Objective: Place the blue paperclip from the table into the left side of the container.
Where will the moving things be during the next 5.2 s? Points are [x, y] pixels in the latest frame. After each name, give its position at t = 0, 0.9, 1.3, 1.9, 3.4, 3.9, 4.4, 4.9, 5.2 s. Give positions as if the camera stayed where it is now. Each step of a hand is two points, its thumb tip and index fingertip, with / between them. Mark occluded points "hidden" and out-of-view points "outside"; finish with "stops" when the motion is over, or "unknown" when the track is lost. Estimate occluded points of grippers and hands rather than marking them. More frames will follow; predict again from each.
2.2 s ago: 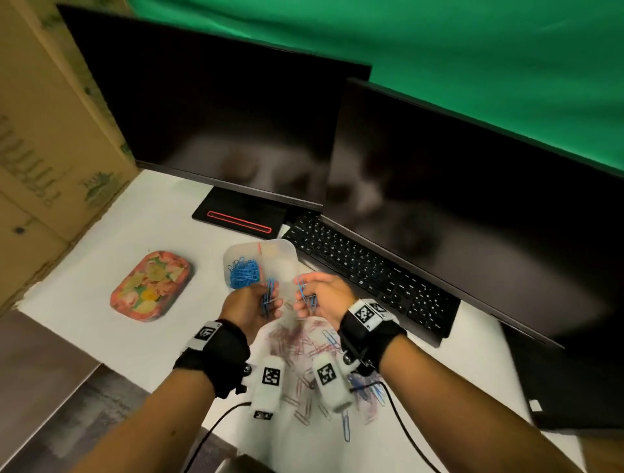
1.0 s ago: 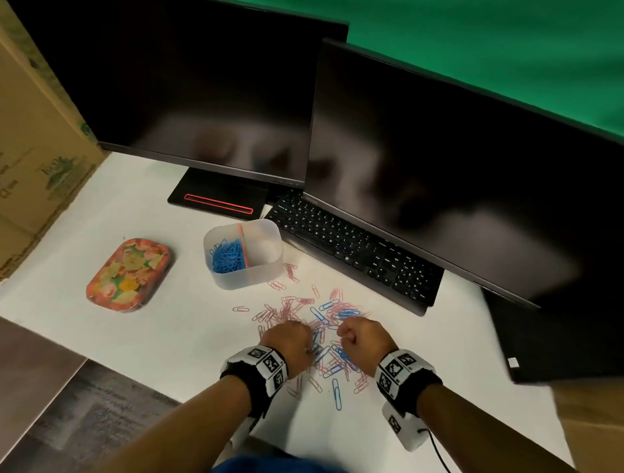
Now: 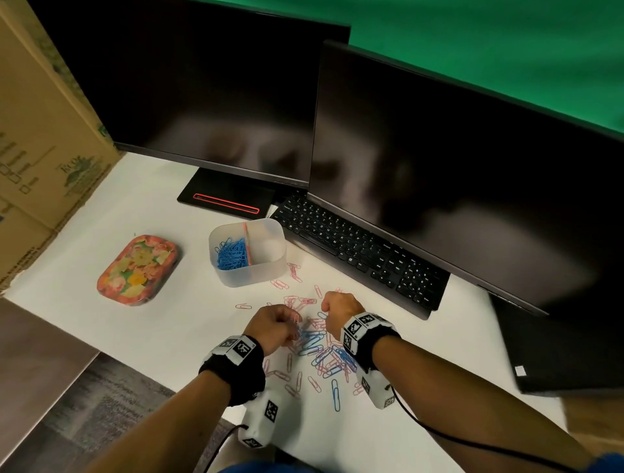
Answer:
left hand: [292, 331]/[299, 324] [300, 314]/[300, 306] [295, 317]/[297, 301] [312, 343]/[304, 339] [217, 257]/[220, 255] [308, 327]/[314, 324] [304, 318]/[310, 315] [298, 319]/[308, 307] [302, 316]/[307, 309]
right hand: [335, 318]/[326, 307] [305, 316]/[308, 318] [322, 309]/[323, 318] [355, 320]/[352, 334] [280, 248]/[278, 243] [370, 327]/[363, 332] [343, 304]/[334, 299] [338, 309]/[330, 295] [341, 288]/[338, 284]

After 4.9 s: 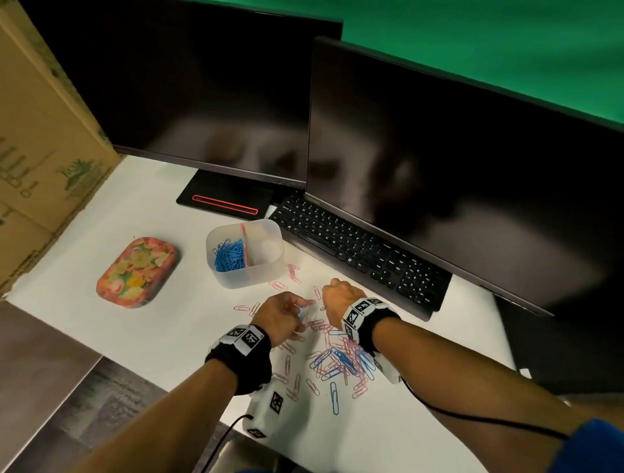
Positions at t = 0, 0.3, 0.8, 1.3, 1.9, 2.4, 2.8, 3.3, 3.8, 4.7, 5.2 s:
bunch of blue paperclips: hidden hidden hidden hidden [315, 326] hidden hidden hidden [325, 341] hidden hidden
left hand: [296, 321]/[305, 308] [300, 318]/[305, 310] [339, 352]/[347, 347] [329, 338]/[332, 341] [317, 316]/[327, 320] [324, 334]/[327, 340] [340, 363]/[342, 363] [333, 347]/[337, 344] [332, 323]/[343, 333] [335, 354]/[333, 353] [330, 342]/[325, 346]
right hand: [337, 310]/[329, 296] [339, 289]/[336, 285] [369, 340]/[370, 340] [370, 345]/[365, 347] [373, 345]/[371, 338] [367, 345]/[370, 342] [376, 352]/[378, 346] [383, 346]/[380, 337] [372, 362]/[378, 354] [372, 363]/[375, 353] [378, 364]/[376, 355]

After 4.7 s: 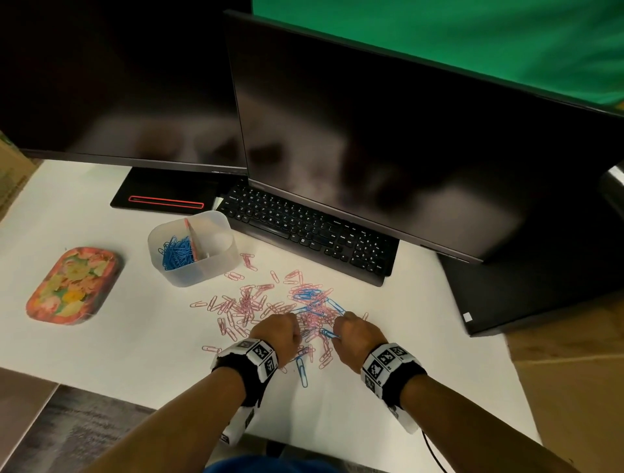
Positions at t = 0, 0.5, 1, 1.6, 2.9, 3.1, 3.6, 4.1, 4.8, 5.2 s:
bunch of blue paperclips: hidden hidden [266, 305] [171, 240] hidden hidden hidden hidden hidden hidden
left hand: [298, 332]/[297, 331] [291, 321]/[286, 325] [284, 318]/[280, 314] [178, 248]/[182, 248] [281, 342]/[275, 340] [273, 338]/[271, 337] [264, 317]/[279, 302] [264, 304]/[271, 303] [297, 346]/[296, 345] [288, 342]/[293, 334]
right hand: [334, 333]/[337, 324] [340, 333]/[338, 326] [341, 336]/[340, 324] [215, 264]/[213, 269] [297, 366]/[302, 357] [305, 358]/[298, 346] [321, 333]/[319, 336] [351, 302]/[344, 301] [341, 304]/[339, 298] [339, 294]/[338, 297]

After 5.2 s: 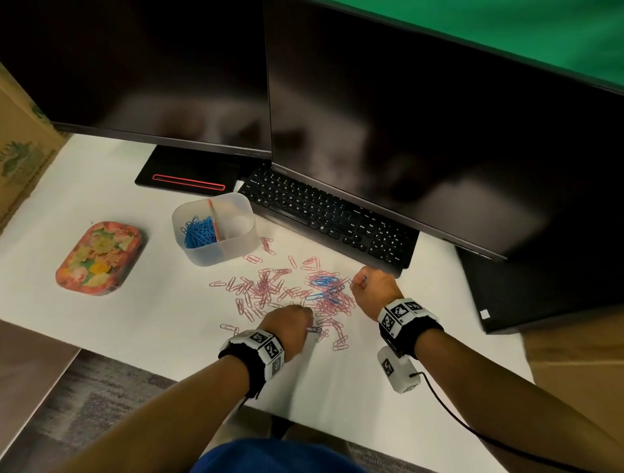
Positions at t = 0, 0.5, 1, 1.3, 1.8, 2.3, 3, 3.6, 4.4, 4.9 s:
bunch of blue paperclips: hidden hidden hidden [282, 295] [293, 279] [305, 274] [284, 291] [300, 292] hidden hidden
bunch of blue paperclips: hidden [360, 285] [338, 285] [326, 285] [345, 278] hidden hidden hidden [347, 277] [344, 269]
left hand: [304, 326]/[309, 319] [302, 318]/[302, 317] [296, 298]/[308, 298] [289, 282]/[290, 289] [308, 276]/[313, 279] [325, 271]/[324, 279] [286, 281]/[293, 278] [308, 294]/[312, 294] [316, 293]/[320, 292] [308, 291]/[312, 295]
right hand: [357, 282]/[355, 286] [351, 286]/[344, 284] [334, 278]/[330, 278] [333, 287]/[328, 281] [327, 287]/[333, 285] [330, 282]/[333, 284] [342, 286]/[332, 280] [344, 290]/[327, 282] [352, 283]/[346, 283] [348, 276]/[343, 276]

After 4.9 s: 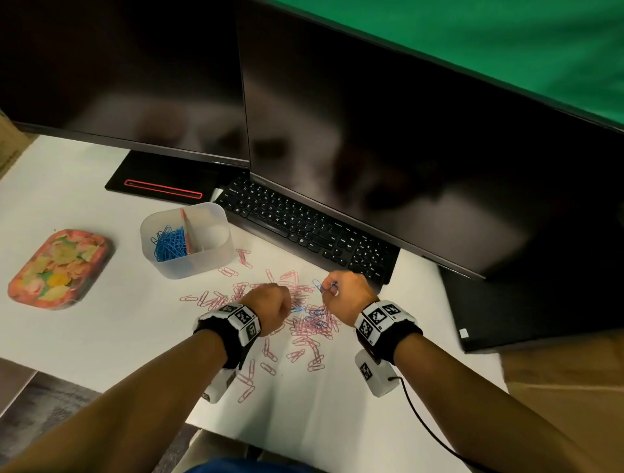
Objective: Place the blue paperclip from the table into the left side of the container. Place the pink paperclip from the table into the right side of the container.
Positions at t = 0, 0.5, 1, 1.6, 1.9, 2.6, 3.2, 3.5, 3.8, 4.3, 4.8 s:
blue paperclip: hidden hidden hidden hidden [321, 314] [315, 306] [316, 298] [316, 299] [292, 274] hidden hidden
blue paperclip: hidden hidden hidden hidden [294, 316] [294, 316] [294, 316] [294, 316] [275, 276] hidden hidden
left hand: [284, 308]/[288, 311] [176, 245]/[182, 246] [156, 224]/[162, 220] [310, 323]/[322, 319] [285, 315]/[293, 318] [287, 310]/[291, 314] [271, 298]/[276, 289] [285, 306]/[287, 308] [266, 287]/[269, 285] [157, 236]/[155, 230] [186, 310]/[186, 285]
right hand: [325, 293]/[320, 294] [203, 251]/[203, 254] [211, 215]/[203, 225] [331, 316]/[322, 312] [337, 311]/[329, 307] [327, 307]/[321, 307] [327, 300]/[313, 297] [326, 302]/[314, 299] [294, 280]/[298, 283] [178, 231]/[175, 237] [254, 277]/[240, 246]

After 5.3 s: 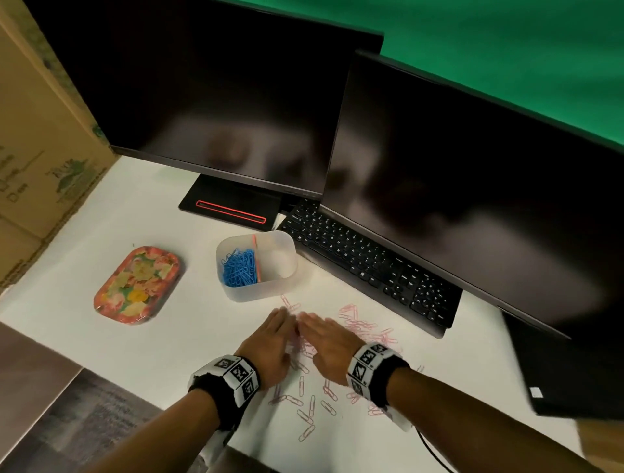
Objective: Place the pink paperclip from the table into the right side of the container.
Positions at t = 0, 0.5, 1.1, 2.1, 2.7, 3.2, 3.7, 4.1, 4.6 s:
pile of pink paperclips: [317, 356] [330, 355] [346, 357] [315, 356] [337, 358] [337, 358] [337, 358] [337, 358] [317, 376]
pink paperclip: hidden hidden hidden hidden hidden [339, 294] [274, 231] hidden hidden
pink paperclip: hidden hidden hidden hidden hidden hidden [288, 295] [277, 248] hidden
left hand: [287, 352]/[295, 308] [303, 340]/[300, 299] [320, 328]/[302, 296] [290, 406]/[288, 360] [317, 350]/[322, 336] [312, 339]/[319, 341] [290, 298]/[295, 295] [275, 251]/[281, 249] [304, 343]/[310, 305]
right hand: [319, 349]/[297, 317] [373, 353]/[379, 318] [408, 389]/[435, 361] [345, 363]/[331, 323] [354, 344]/[335, 334] [341, 296]/[334, 290] [284, 239]/[272, 235] [358, 290]/[341, 287] [350, 374]/[323, 353]

